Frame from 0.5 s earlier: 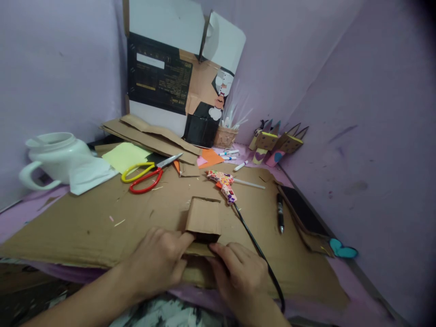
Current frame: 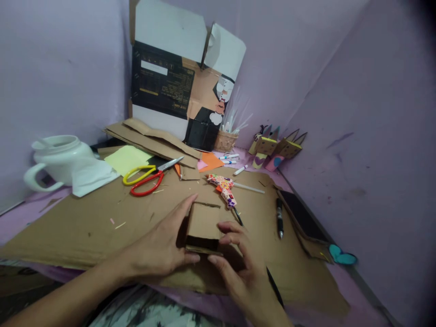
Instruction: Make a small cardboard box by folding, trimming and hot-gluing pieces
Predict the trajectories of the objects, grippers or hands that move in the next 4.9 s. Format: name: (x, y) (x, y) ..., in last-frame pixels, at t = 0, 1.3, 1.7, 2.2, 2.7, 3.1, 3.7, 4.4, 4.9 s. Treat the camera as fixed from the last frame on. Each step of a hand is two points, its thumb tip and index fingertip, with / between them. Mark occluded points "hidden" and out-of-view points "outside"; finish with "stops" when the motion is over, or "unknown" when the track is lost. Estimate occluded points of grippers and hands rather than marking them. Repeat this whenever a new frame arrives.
small brown cardboard box: (204, 227) (208, 215) (217, 195) (209, 201) (206, 203) (204, 206) (204, 207) (204, 214) (192, 209)
left hand: (199, 254)/(194, 196) (208, 237)/(229, 175) (216, 211)/(211, 169) (205, 207)/(211, 185) (203, 189)/(199, 197) (200, 196)/(202, 180) (203, 195)/(206, 185) (202, 221)/(209, 187) (193, 192)/(190, 180)
right hand: (217, 252)/(220, 246) (209, 237)/(215, 185) (221, 206)/(222, 186) (215, 210)/(220, 188) (215, 211)/(224, 184) (209, 209)/(206, 192) (210, 211)/(213, 187) (220, 199)/(217, 200) (204, 219)/(210, 223)

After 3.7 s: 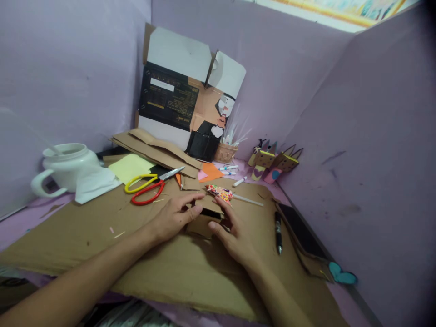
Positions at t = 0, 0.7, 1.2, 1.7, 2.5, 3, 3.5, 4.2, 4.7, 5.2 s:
small brown cardboard box: (204, 218) (204, 225) (192, 220) (176, 222) stops
floral-patterned hot glue gun: (221, 193) (221, 193) (221, 193) (223, 196) (213, 236) (196, 247) (195, 251) (192, 253) (194, 251) (196, 247)
left hand: (204, 206)/(206, 196) (202, 232)/(209, 198) (193, 203)/(191, 190) (185, 207)/(192, 200) (179, 208)/(190, 199) (182, 212)/(192, 204) (182, 212)/(189, 208) stops
right hand: (210, 223)/(213, 198) (220, 211)/(217, 211) (204, 230)/(210, 235) (221, 208)/(232, 214) (225, 253)/(229, 261) (213, 265)/(208, 261) (214, 269)/(209, 249) (212, 273)/(210, 253) (213, 271)/(209, 254) (215, 268)/(209, 251)

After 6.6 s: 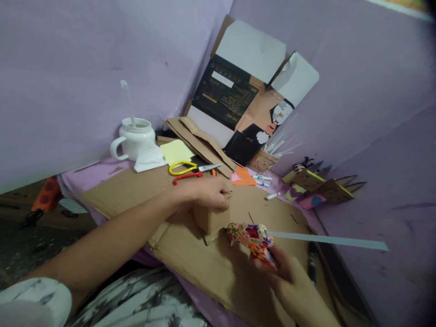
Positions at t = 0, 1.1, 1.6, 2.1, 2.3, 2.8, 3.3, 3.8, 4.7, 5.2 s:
small brown cardboard box: (212, 217) (212, 216) (212, 217) (225, 202) (230, 195) (237, 185) (261, 201) (250, 222) stops
floral-patterned hot glue gun: (253, 239) (256, 238) (254, 238) (269, 206) (262, 182) (249, 188) stops
right hand: (251, 258)/(245, 246) (253, 258)/(246, 244) (253, 260)/(246, 245) (264, 214)/(263, 212) (258, 189)/(256, 188) (256, 185)/(253, 185) (265, 209)/(267, 185) (254, 229)/(261, 197) (259, 225)/(264, 217) (260, 225)/(261, 220)

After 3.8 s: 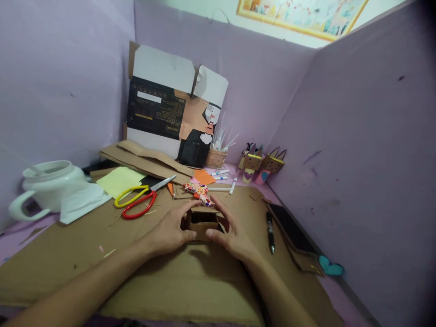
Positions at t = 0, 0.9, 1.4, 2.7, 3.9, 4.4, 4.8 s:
left hand: (197, 234)/(205, 203) (196, 224)/(203, 203) (195, 225)/(204, 207) (195, 225)/(206, 212) (200, 215)/(205, 208) (199, 220)/(204, 210) (200, 224)/(206, 213)
right hand: (206, 232)/(207, 198) (211, 226)/(209, 217) (211, 225)/(210, 220) (209, 225)/(206, 223) (205, 217)/(210, 213) (212, 223)/(212, 213) (213, 223)/(212, 217)

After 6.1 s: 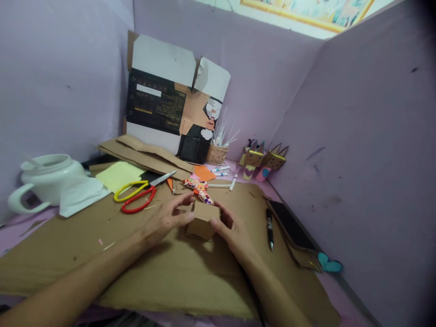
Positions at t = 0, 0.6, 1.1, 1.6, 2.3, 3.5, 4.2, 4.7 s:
left hand: (196, 215)/(197, 195) (188, 225)/(202, 205) (201, 231)/(207, 210) (198, 229)/(196, 189) (198, 204)/(203, 193) (203, 230)/(200, 189) (199, 241)/(203, 204) (203, 242)/(205, 205)
right hand: (209, 218)/(210, 202) (208, 237)/(212, 198) (207, 230)/(207, 214) (211, 235)/(220, 192) (226, 208)/(223, 190) (203, 238)/(211, 210) (202, 236)/(213, 200) (200, 240)/(211, 195)

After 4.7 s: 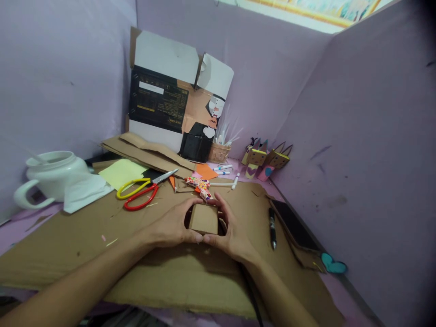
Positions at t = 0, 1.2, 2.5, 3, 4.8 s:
small brown cardboard box: (204, 221) (204, 220) (204, 208) (210, 209) (210, 208)
left hand: (205, 240)/(208, 203) (204, 239)/(207, 208) (200, 210)/(197, 192) (206, 211)/(204, 197) (203, 224)/(198, 199)
right hand: (202, 238)/(213, 194) (203, 238)/(214, 195) (212, 229)/(221, 188) (208, 215)/(218, 191) unknown

